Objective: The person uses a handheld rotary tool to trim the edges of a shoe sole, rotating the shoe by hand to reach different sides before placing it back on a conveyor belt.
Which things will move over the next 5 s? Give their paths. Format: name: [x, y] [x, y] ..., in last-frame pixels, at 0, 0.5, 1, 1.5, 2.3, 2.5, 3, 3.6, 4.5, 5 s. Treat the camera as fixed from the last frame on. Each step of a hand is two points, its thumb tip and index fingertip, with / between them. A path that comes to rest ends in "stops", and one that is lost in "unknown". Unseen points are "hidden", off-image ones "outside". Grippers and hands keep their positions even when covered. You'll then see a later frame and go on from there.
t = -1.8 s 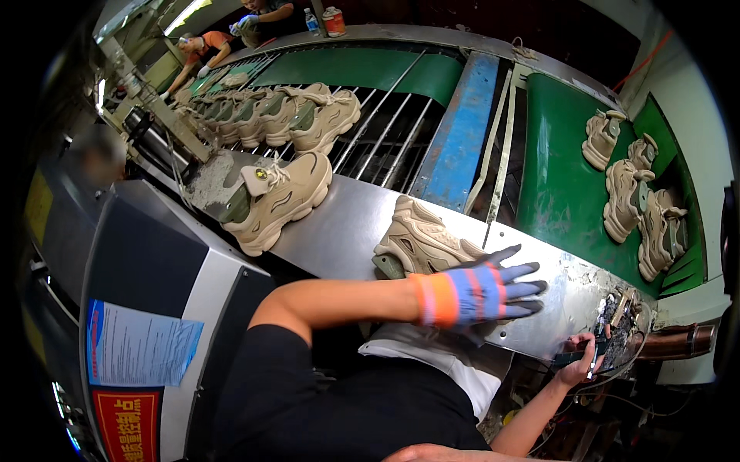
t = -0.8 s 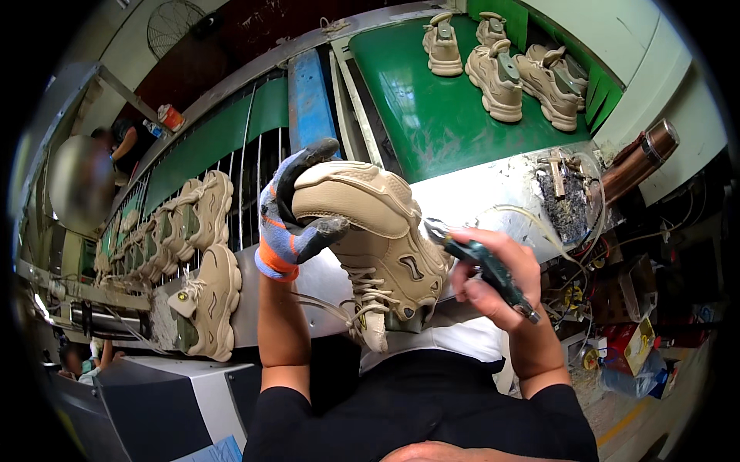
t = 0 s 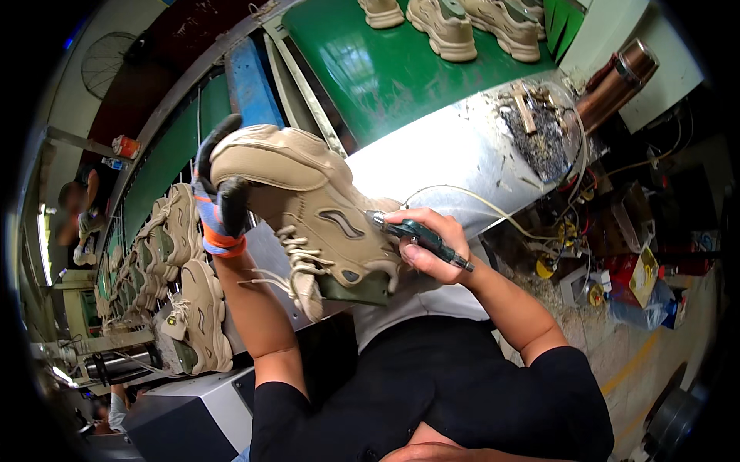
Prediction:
dark green handheld rotary tool: [423, 238] [428, 251] [381, 256] [387, 254] [447, 260] [442, 262] [445, 225] [523, 165] [543, 177] [539, 176]
beige sneaker: [310, 214] [292, 242] [300, 279] [316, 243] [339, 225] [338, 224] [327, 223] [334, 206] [368, 30] [357, 11]
beige sneaker: [179, 225] [179, 225] [179, 225] [179, 225] [179, 225] [179, 225] [179, 225] [179, 225] [179, 225] [199, 215]
left hand: [238, 182]/[228, 120] [200, 222]/[221, 196] [258, 336]/[274, 322] [308, 310]/[347, 306] [367, 245]/[425, 253] [372, 228]/[430, 237] [392, 263]/[390, 227] [313, 275]/[270, 247] [369, 9]/[353, 5] [185, 205]/[171, 204]
right hand: [411, 251]/[391, 218] [419, 260]/[404, 232] [369, 262]/[366, 230] [373, 263]/[364, 240] [432, 273]/[424, 248] [425, 270]/[424, 238] [435, 236]/[421, 209] [515, 165]/[510, 144] [538, 178]/[542, 157] [529, 162]/[531, 140]

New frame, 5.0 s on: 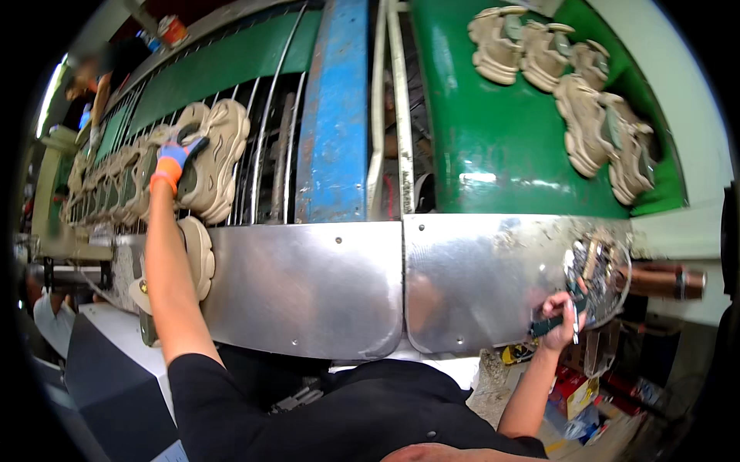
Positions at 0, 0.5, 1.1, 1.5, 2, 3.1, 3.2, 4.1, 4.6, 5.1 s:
dark green handheld rotary tool: [569, 314] [563, 305] [566, 303] [532, 337] [535, 326] [445, 332] [443, 329] [411, 329] [475, 356] [462, 361]
beige sneaker: [214, 159] [342, 259] [437, 364] [463, 412] [464, 370] [321, 272] [317, 264] [346, 286] [383, 299] [389, 295]
left hand: [203, 141]/[187, 130] [327, 305]/[330, 290] [410, 322]/[430, 279] [405, 334]/[391, 212] [422, 268]/[419, 151] [222, 210]/[254, 185] [221, 214]/[249, 192] [315, 343]/[355, 341] [405, 334]/[436, 338] [429, 300]/[464, 318]
right hand: [569, 302]/[579, 278] [564, 300]/[571, 275] [566, 296]/[576, 277] [530, 341]/[532, 308] [509, 342]/[522, 287] [437, 340]/[432, 310] [435, 336]/[429, 307] [396, 334]/[392, 311] [462, 363]/[455, 336] [448, 361]/[462, 330]

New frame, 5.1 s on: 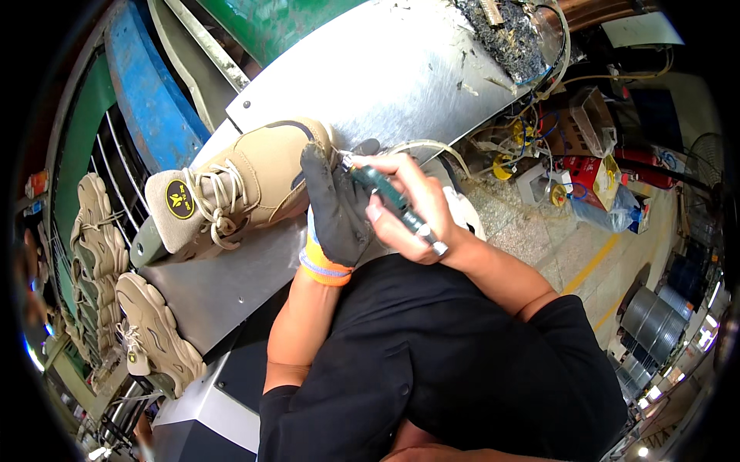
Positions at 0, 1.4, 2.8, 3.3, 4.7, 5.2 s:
dark green handheld rotary tool: [393, 200] [517, 73] [522, 72] [520, 101] [342, 211] [316, 192]
beige sneaker: [237, 187] outside outside stops
beige sneaker: [157, 335] [157, 335] [195, 298] [193, 268] [185, 208] [200, 234]
left hand: [296, 158]/[373, 150] outside [134, 284]/[134, 274] [140, 332]/[78, 281] [72, 220]/[83, 154] [142, 295]/[138, 259]
right hand: [374, 210]/[364, 163] [507, 71]/[511, 44] [513, 60]/[516, 33] [511, 93]/[512, 70] [333, 229]/[304, 194] [304, 210]/[278, 180]

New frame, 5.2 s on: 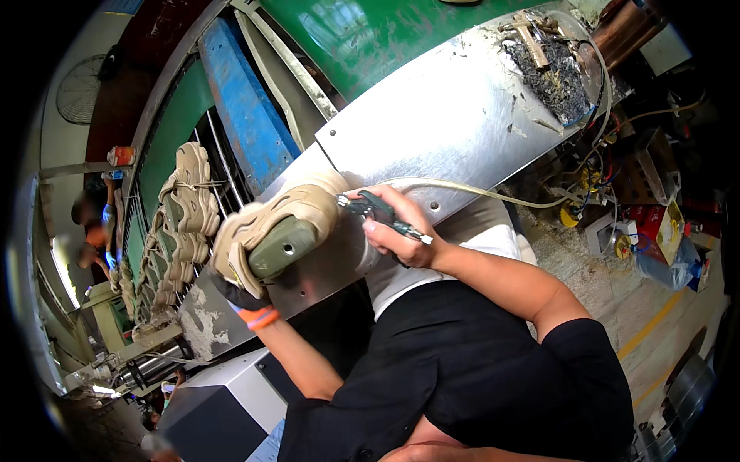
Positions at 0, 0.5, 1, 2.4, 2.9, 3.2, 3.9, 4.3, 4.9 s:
dark green handheld rotary tool: [382, 214] [371, 242] [386, 229] [541, 140] [560, 122] [553, 125] [573, 133] [569, 122] [556, 128]
beige sneaker: [280, 234] [308, 263] [307, 219] [321, 194] [342, 175] [370, 31] outside stops
beige sneaker: [194, 191] [194, 191] [194, 191] [194, 191] [194, 191] [194, 191] [194, 180] [168, 210] [203, 345]
left hand: [216, 269]/[219, 241] [303, 339]/[322, 322] [311, 284]/[354, 267] [279, 259]/[268, 223] [329, 255]/[280, 226] [363, 12]/outside [190, 174]/[174, 170] [163, 242]/[160, 242] [172, 338]/[166, 348]
right hand: [369, 227]/[352, 200] [357, 257]/[350, 214] [368, 243]/[353, 216] [529, 135]/[523, 106] [549, 112]/[549, 89] [542, 119]/[544, 93] [567, 120]/[570, 93] [558, 108]/[562, 82] [548, 114]/[552, 87]

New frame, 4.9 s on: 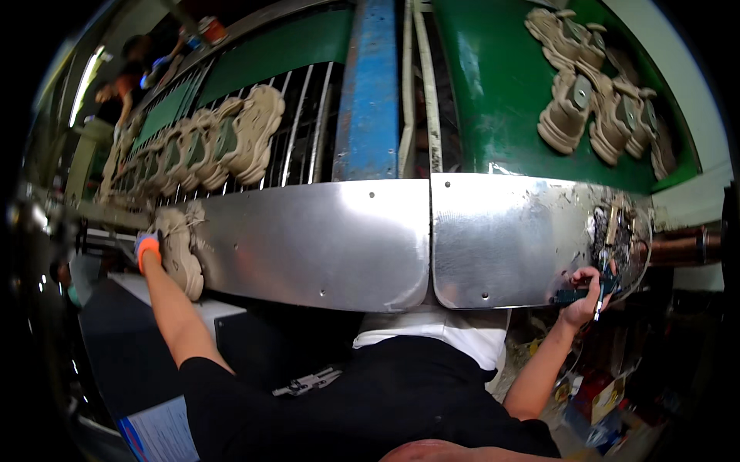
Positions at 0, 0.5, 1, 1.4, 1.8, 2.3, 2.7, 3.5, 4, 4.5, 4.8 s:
dark green handheld rotary tool: [594, 291] [603, 287] [599, 284] [597, 280] [599, 289] [529, 315] [519, 259] [475, 269] [432, 268] [465, 289] [497, 309]
beige sneaker: [252, 134] [271, 119] [383, 214] [409, 233] [475, 295] [428, 217] [431, 198] [469, 245] [373, 248] [382, 228] [380, 228]
left hand: [150, 219]/[137, 222] [240, 109]/[221, 105] [319, 253]/[326, 237] [433, 273]/[469, 253] [365, 235]/[293, 128] [440, 224]/[439, 102] [419, 146]/[420, 66] [292, 174]/[299, 165] [300, 303]/[322, 297] [373, 283]/[412, 298] [421, 271]/[463, 299]
right hand: [597, 279]/[611, 262] [603, 277]/[614, 263] [597, 274]/[611, 259] [596, 273]/[608, 256] [595, 278]/[606, 267] [502, 321]/[530, 264] [496, 264]/[509, 215] [462, 269]/[456, 239] [415, 269]/[423, 242] [448, 292]/[443, 264] [482, 314]/[476, 283]

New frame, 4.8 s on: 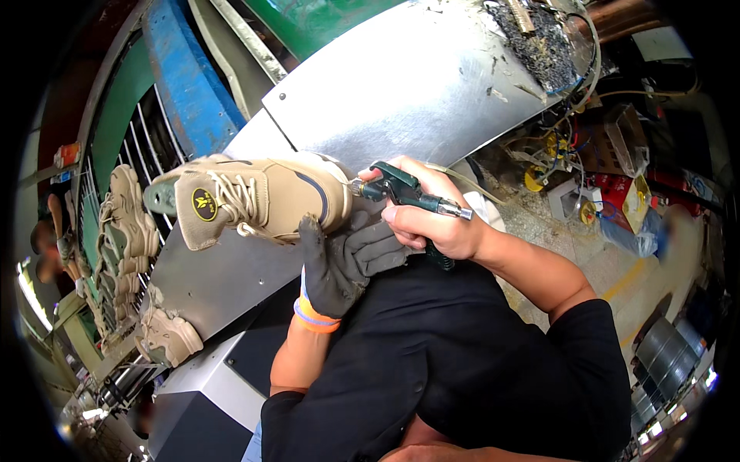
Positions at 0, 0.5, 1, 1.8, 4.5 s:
dark green handheld rotary tool: [410, 194] [375, 216] [402, 135] [392, 173] outside
beige sneaker: [254, 199] [251, 191] [249, 195] [258, 204] outside
left hand: [295, 216]/[377, 202] [306, 163]/[378, 173] [187, 271]/[143, 246] [244, 284]/[197, 267] [123, 218]/[115, 217]
right hand: [391, 215]/[365, 182] [367, 220]/[354, 172] [382, 148]/[370, 109] [382, 186]/[360, 150] outside

